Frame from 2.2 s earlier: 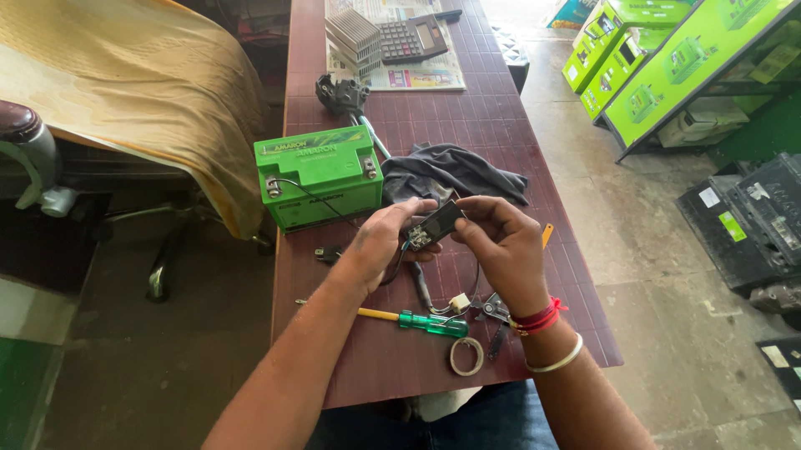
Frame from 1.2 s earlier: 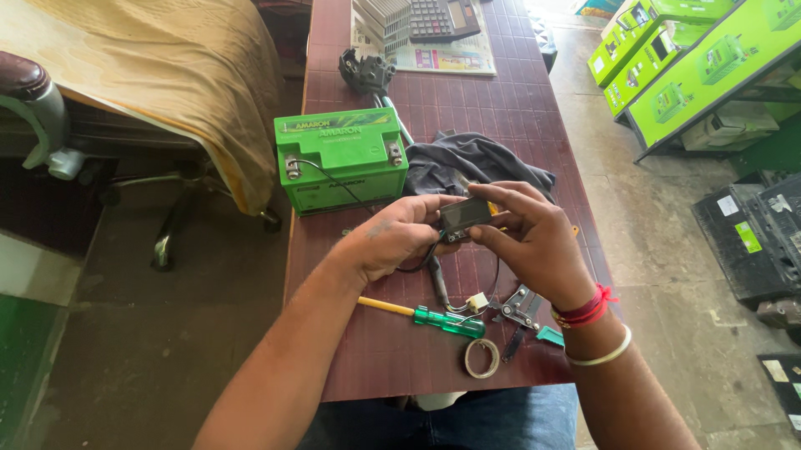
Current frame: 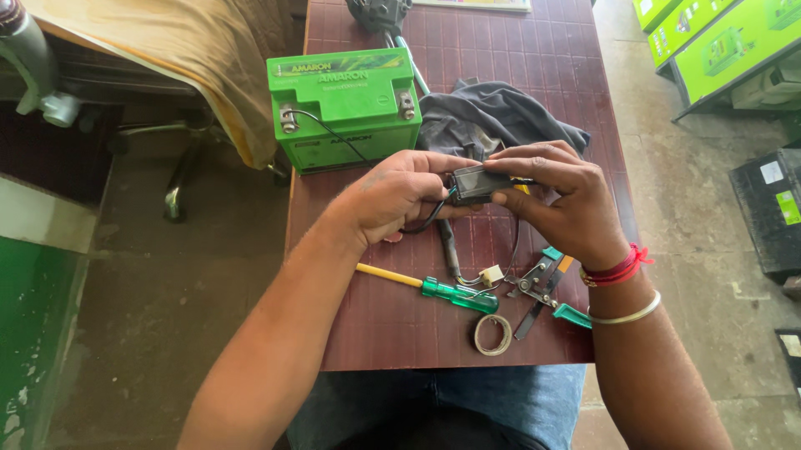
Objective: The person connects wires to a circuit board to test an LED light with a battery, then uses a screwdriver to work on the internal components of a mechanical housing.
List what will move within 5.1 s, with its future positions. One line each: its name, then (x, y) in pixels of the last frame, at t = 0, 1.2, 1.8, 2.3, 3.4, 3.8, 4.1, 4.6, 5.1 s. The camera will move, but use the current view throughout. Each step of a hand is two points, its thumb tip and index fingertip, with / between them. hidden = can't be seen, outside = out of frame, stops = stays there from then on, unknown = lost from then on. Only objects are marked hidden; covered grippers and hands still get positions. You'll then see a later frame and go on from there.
LED bulb with black driver box and cable: (479, 184) (464, 192) (464, 192) (461, 188) (471, 172) (477, 178) (477, 179) (476, 179) (473, 184)
left hand: (440, 194)/(480, 173) (439, 198)/(473, 181) (444, 193)/(473, 186) (441, 179)/(466, 177) (460, 194)/(476, 140) (470, 200)/(475, 167) (475, 203)/(477, 167) (461, 194)/(469, 162) (460, 192)/(467, 170)
right hand: (494, 201)/(492, 163) (472, 212)/(470, 173) (469, 213)/(469, 177) (467, 206)/(468, 173) (490, 196)/(491, 154) (503, 195)/(507, 165) (499, 201)/(506, 167) (493, 207)/(509, 164) (500, 207)/(514, 172)

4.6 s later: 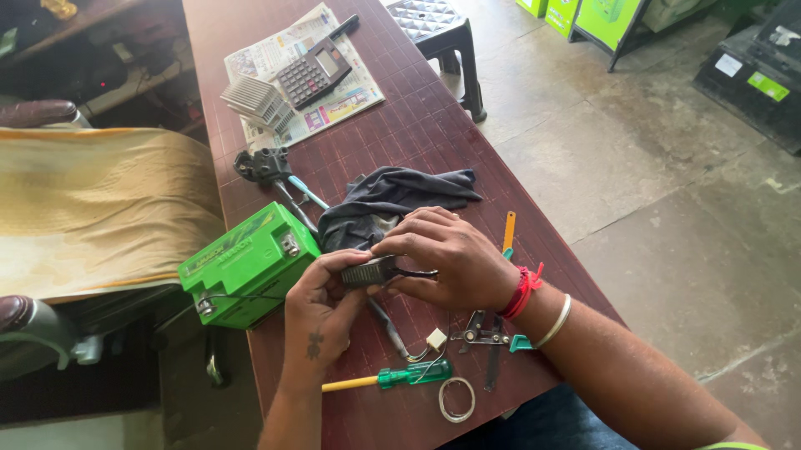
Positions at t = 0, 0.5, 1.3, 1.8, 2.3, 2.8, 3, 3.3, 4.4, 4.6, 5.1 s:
LED bulb with black driver box and cable: (369, 271) (368, 277) (383, 248) (387, 248) (386, 244) (386, 217) (398, 199) (412, 191) (447, 147) (419, 166) (408, 131)
left hand: (371, 284)/(364, 256) (373, 281)/(367, 262) (382, 282)/(368, 252) (381, 270)/(364, 253) (377, 273)/(362, 246) (347, 264)/(333, 246) (323, 278)/(314, 250) (308, 315)/(317, 251) (306, 253)/(287, 232) (262, 262)/(231, 255) (364, 259)/(342, 240)
right hand: (389, 290)/(379, 253) (398, 286)/(388, 256) (401, 263)/(398, 231) (396, 265)/(388, 232) (396, 258)/(390, 229) (425, 214)/(418, 194) (437, 191)/(436, 180) (450, 177)/(451, 166) (492, 141)/(486, 133) (464, 161)/(459, 154) (453, 131)/(449, 123)

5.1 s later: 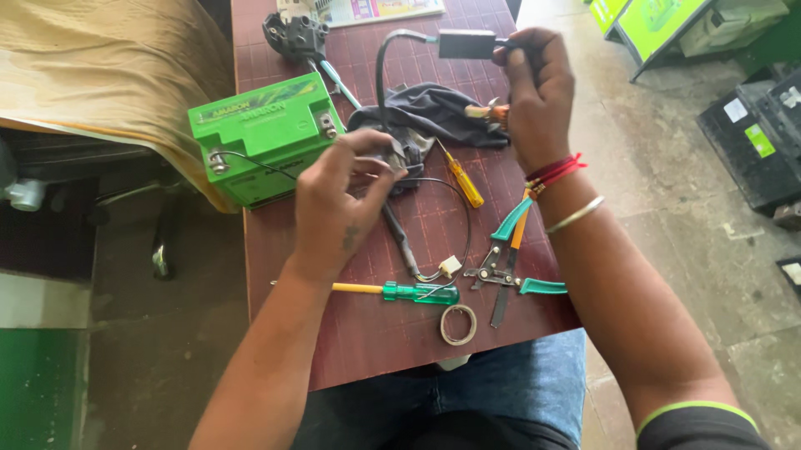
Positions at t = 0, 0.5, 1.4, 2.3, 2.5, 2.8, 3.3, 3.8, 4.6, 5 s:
LED bulb with black driver box and cable: (466, 45) (425, 106) (413, 91) (423, 46) (419, 55) (425, 56) (412, 44) stops
left hand: (397, 167)/(380, 137) (407, 178)/(388, 121) (396, 173)/(385, 153) (340, 139)/(341, 129) (335, 134)/(335, 126) (373, 163)/(367, 158) (374, 174)/(368, 159) (424, 239)/(414, 220) (364, 105)/(354, 93) (292, 39)/outside
right hand: (513, 57)/(513, 47) (473, 87)/(470, 74) (403, 192)/(398, 154) (461, 91)/(481, 79) (459, 103)/(470, 91) (452, 105)/(463, 98) (426, 157)/(430, 143) (416, 111)/(420, 96) (397, 142)/(389, 117) (435, 209)/(420, 162)

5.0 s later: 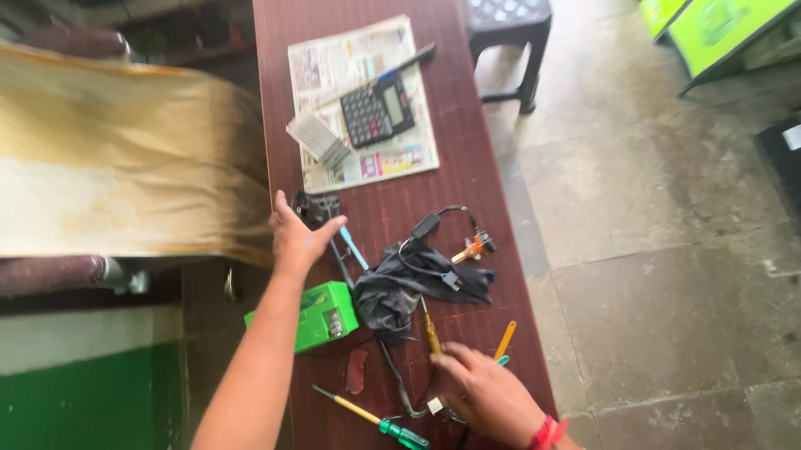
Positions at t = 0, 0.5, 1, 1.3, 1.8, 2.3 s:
grey handlebar switch housing with cable: (315, 209) (285, 189) hidden outside outside outside
left hand: (342, 222)/(278, 190) (317, 195)/(257, 168) unknown
right hand: (447, 405)/(438, 361) (495, 442)/(491, 400) (511, 444)/(500, 399) outside/(466, 415) outside outside

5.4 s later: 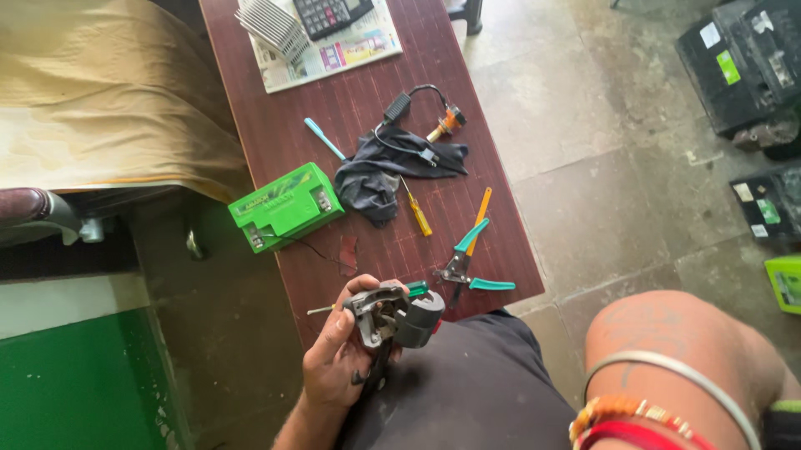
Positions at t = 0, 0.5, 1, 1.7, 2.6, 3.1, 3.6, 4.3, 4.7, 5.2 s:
grey handlebar switch housing with cable: (394, 318) (377, 325) (377, 324) (377, 317) (396, 303) (337, 286) (286, 293) (319, 310) (331, 297) (332, 284)
small yellow screwdriver: (418, 211) (418, 211) (418, 211) (418, 211) (418, 211) (418, 211) (418, 211) (410, 227) (436, 342) (391, 344)
left hand: (342, 313)/(373, 281) (321, 322)/(356, 288) (320, 330)/(355, 290) (320, 318)/(358, 281) (359, 310)/(371, 272) (315, 307)/(325, 266) (259, 322)/(281, 276) (280, 335)/(321, 280) (296, 321)/(325, 273) (301, 316)/(330, 270)

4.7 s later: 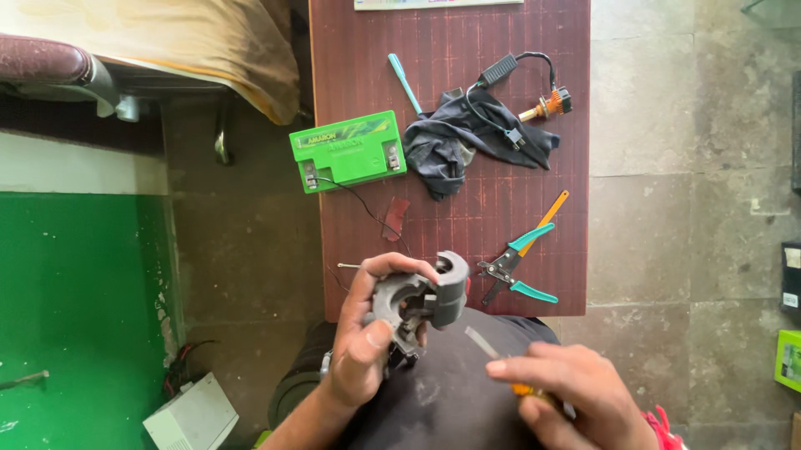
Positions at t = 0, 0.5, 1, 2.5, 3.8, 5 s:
grey handlebar switch housing with cable: (419, 297) (431, 290) (430, 286) (444, 300) (318, 275) (344, 261)
small yellow screwdriver: (516, 379) (467, 367) (469, 366) (485, 377) (471, 228) (458, 223)
green-handled screwdriver with yellow shaft: (366, 266) (366, 266) (366, 266) (366, 266) (366, 266) (471, 342)
left hand: (383, 321)/(411, 261) (396, 325)/(423, 264) (402, 330)/(419, 270) (405, 336)/(416, 287) (253, 274)/(299, 252) (254, 298)/(332, 238)
right hand: (519, 399)/(492, 357) (503, 401)/(453, 342) (500, 398)/(451, 341) (484, 397)/(446, 344) (464, 262)/(455, 236) (500, 386)/(469, 344)

